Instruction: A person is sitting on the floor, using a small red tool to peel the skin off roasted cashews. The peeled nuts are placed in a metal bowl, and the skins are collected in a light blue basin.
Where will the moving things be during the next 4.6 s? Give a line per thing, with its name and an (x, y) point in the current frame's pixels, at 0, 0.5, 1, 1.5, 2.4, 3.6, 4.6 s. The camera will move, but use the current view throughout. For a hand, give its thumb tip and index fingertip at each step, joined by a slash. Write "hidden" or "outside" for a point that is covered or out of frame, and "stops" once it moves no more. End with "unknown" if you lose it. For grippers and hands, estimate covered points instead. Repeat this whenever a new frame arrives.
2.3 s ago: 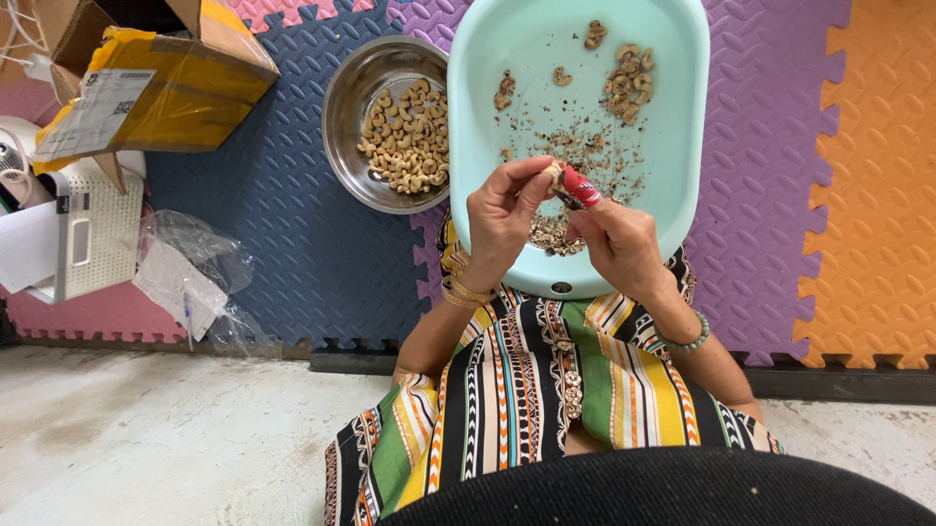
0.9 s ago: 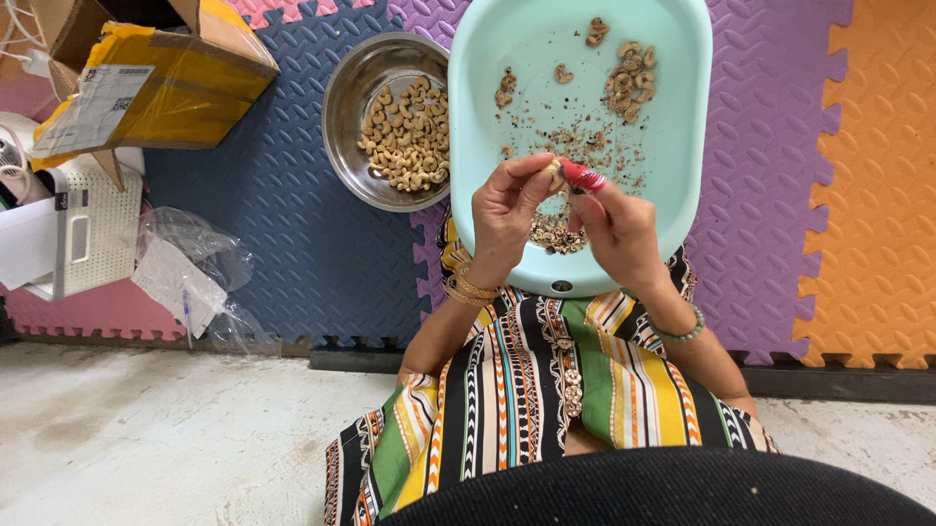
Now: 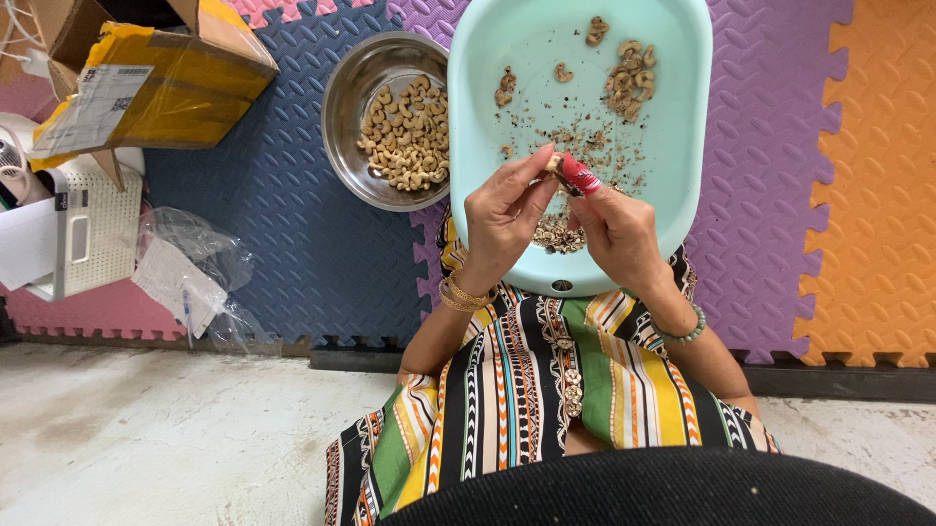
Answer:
small red peeling tool: (575, 178) (579, 183) (580, 192) (590, 193) (606, 175) (607, 167) (601, 178)
cashew nut: (553, 164) (556, 174) (557, 189) (568, 199) hidden hidden hidden
cashew nut: (562, 73) (562, 73) (562, 73) (562, 73) (562, 73) (577, 157) (585, 176)
left hand: (553, 185)/(548, 148) (551, 192)/(556, 156) (553, 204)/(560, 164) (574, 220)/(567, 172) (478, 133)/(474, 108) (576, 176)/(584, 138) (574, 192)/(581, 153)
right hand: (577, 198)/(567, 174) (583, 207)/(570, 182) (589, 207)/(571, 192) (599, 213)/(574, 180) (613, 190)/(600, 168) (601, 194)/(596, 162) (596, 208)/(593, 174)

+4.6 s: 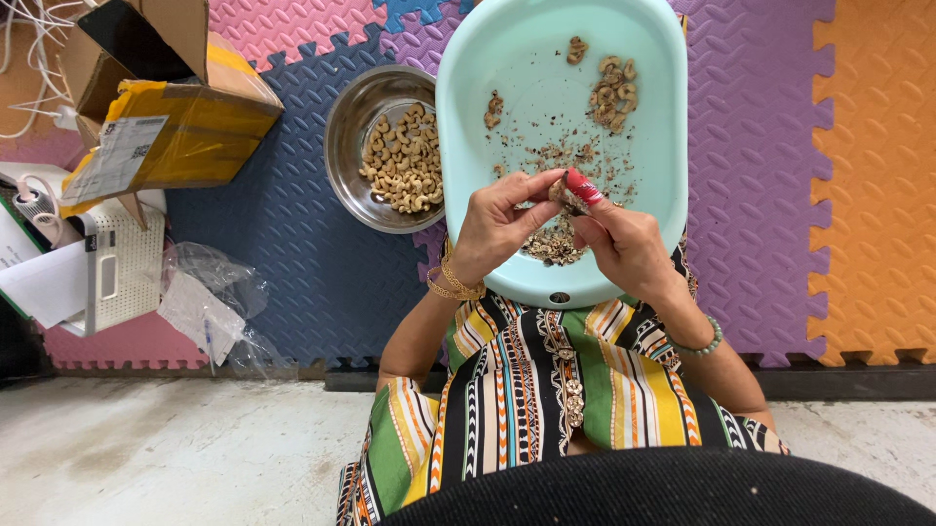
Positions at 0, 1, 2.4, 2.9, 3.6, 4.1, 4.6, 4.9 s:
cashew nut: (559, 191) (556, 183) (540, 181) (545, 186) (544, 181) stops
left hand: (554, 207)/(557, 169) (552, 200)/(555, 161) (538, 187)/(543, 161) (536, 187)/(545, 164) (539, 186)/(547, 154) (544, 193)/(543, 149) (542, 194)/(550, 160) (539, 196)/(548, 162)

